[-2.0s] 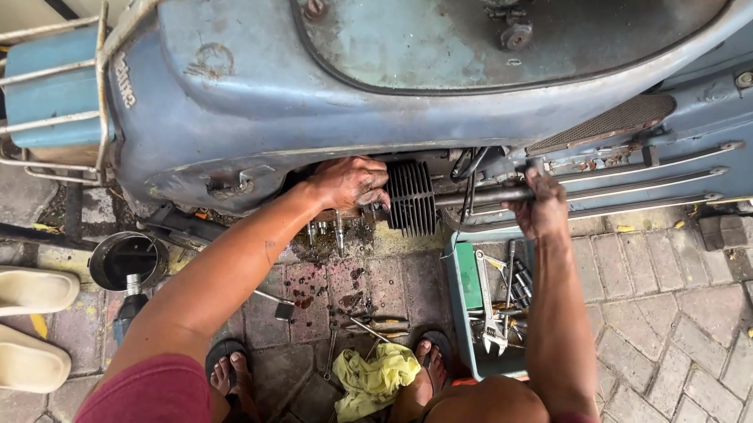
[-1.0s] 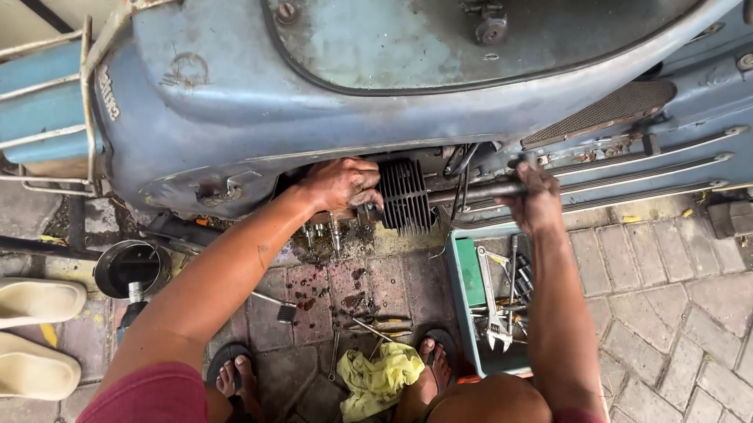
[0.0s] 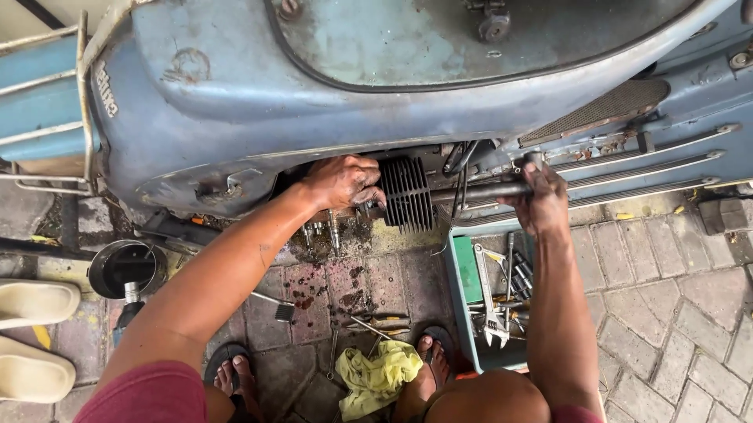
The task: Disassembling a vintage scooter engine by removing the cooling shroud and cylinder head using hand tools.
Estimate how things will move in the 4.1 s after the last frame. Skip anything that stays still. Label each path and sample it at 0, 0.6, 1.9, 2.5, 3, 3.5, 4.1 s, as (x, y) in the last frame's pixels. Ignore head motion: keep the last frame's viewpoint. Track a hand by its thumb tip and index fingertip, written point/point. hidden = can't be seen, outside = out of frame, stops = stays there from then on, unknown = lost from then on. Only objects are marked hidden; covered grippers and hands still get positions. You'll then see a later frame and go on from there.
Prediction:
ball-peen hammer: (494, 190) (523, 191) (498, 187) (565, 312) (433, 347) (450, 355) (377, 284)
left hand: (383, 188)/(370, 183) (387, 187)/(373, 184) (387, 186)/(374, 179) (390, 188)/(386, 173) (384, 194)/(379, 185) (389, 185)/(372, 185) (392, 190)/(366, 187)
right hand: (537, 163)/(525, 163) (569, 168)/(555, 163) (532, 163)/(524, 163) (575, 276)/(585, 269) (437, 331)/(428, 321) (414, 304)/(416, 324) (375, 306)/(383, 300)

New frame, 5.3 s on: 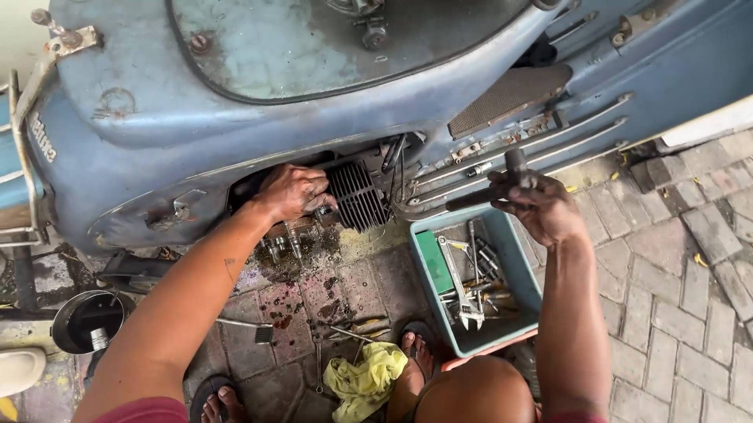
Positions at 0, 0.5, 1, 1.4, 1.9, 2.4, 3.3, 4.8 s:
ball-peen hammer: (488, 195) (465, 177) (439, 184) (431, 181) (429, 179) (428, 176) (443, 182) (450, 172)
left hand: (331, 193)/(315, 194) (334, 197)/(311, 197) (334, 195)/(319, 199) (332, 198)/(332, 185) (339, 199)/(330, 198) (333, 196)/(324, 194) (332, 201)/(321, 202) (338, 198)/(328, 195)
right hand: (518, 190)/(510, 173) (510, 155)/(502, 150) (474, 161)/(467, 157) (460, 161)/(453, 157) (460, 157)/(453, 154) (460, 155)/(454, 152) (477, 161)/(467, 157) (468, 156)/(468, 153)

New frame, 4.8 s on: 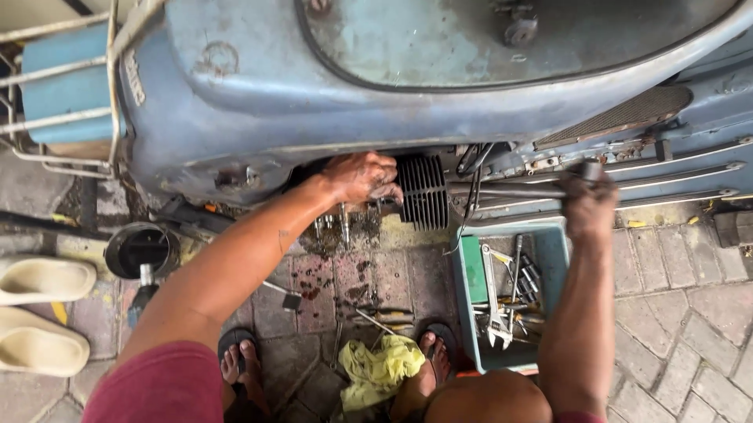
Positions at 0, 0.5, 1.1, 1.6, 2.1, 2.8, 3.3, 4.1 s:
ball-peen hammer: (535, 190) (538, 190) (551, 189) (551, 190) (548, 187) (500, 184) (502, 182) (534, 189)
left hand: (403, 191)/(392, 184) (397, 186)/(390, 177) (396, 190)/(387, 182) (399, 185)/(384, 181) (395, 184)/(386, 175) (398, 183)/(381, 180) (404, 186)/(376, 182) (401, 185)/(384, 183)
right hand: (562, 178)/(564, 176) (564, 175)/(567, 172) (578, 173)/(581, 170) (580, 178)/(586, 175) (571, 179)/(577, 180) (521, 176)/(520, 170) (523, 174)/(520, 171) (558, 177)/(559, 176)

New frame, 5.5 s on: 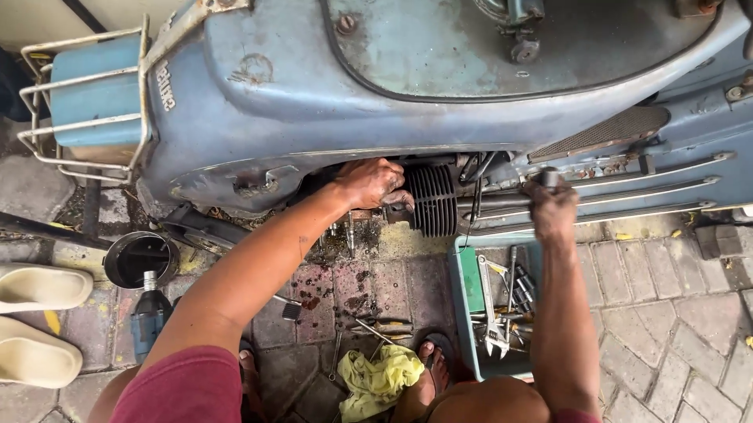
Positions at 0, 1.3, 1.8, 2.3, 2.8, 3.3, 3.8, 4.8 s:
right hand: (533, 185)/(533, 187) (536, 184)/(535, 182) (516, 185)/(518, 180) stops

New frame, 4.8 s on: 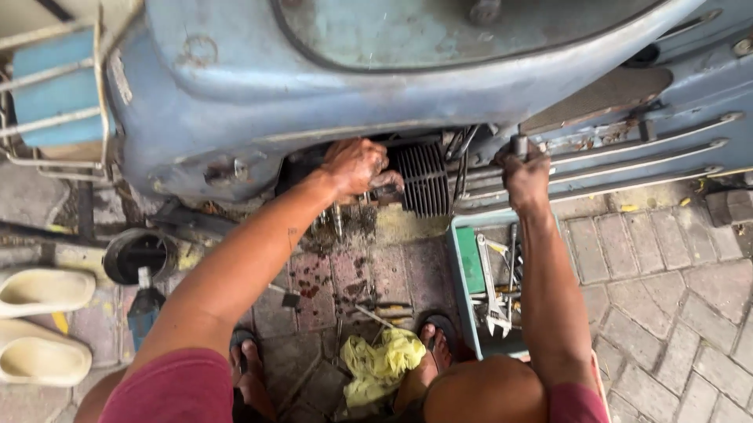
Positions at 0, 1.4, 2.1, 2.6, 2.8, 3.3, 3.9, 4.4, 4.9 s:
ball-peen hammer: (487, 173) (487, 173) (491, 167) (498, 178) (529, 205) (403, 318) (393, 314) stops
left hand: (393, 170)/(369, 174) (390, 177)/(367, 175) (393, 179)/(368, 173) (396, 181)/(367, 180) (395, 181)/(368, 177) (373, 193)/(361, 179) (379, 186)/(372, 175) (366, 172)/(367, 161) (360, 176)/(364, 165)
right hand: (504, 155)/(500, 152) (516, 158)/(513, 155) (503, 154)/(506, 152) (511, 164)/(510, 163) (552, 206)/(549, 208) (416, 296)/(419, 291) (453, 159)/(445, 157) (459, 163)/(458, 161) (451, 182)/(446, 169)

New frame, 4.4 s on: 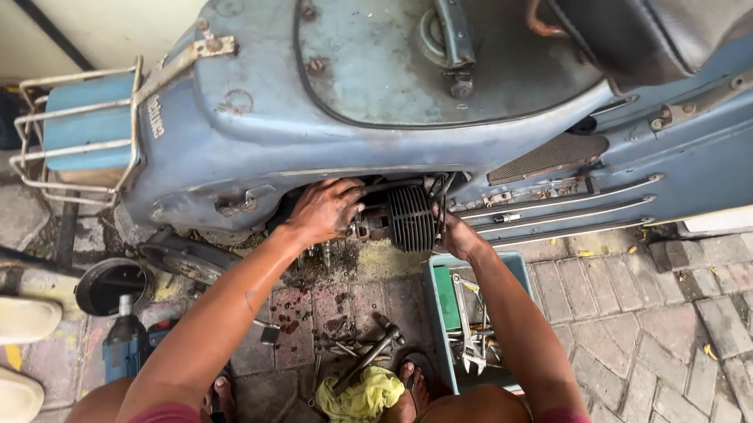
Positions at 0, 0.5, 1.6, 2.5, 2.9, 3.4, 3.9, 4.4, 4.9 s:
left hand: (356, 207)/(357, 199) (350, 211)/(354, 202) (364, 219)/(370, 209) (397, 263)/(389, 252) (403, 240)/(401, 238) (403, 239)/(400, 239) (403, 244)/(400, 239) (400, 234)/(399, 231) (399, 238)/(400, 239)
right hand: (436, 204)/(435, 204) (429, 221)/(424, 211) (426, 215)/(433, 202) (429, 211)/(419, 210) (431, 205)/(423, 208) (456, 205)/(449, 198) (436, 186)/(430, 189) (440, 190)/(433, 190) (432, 213)/(428, 213)

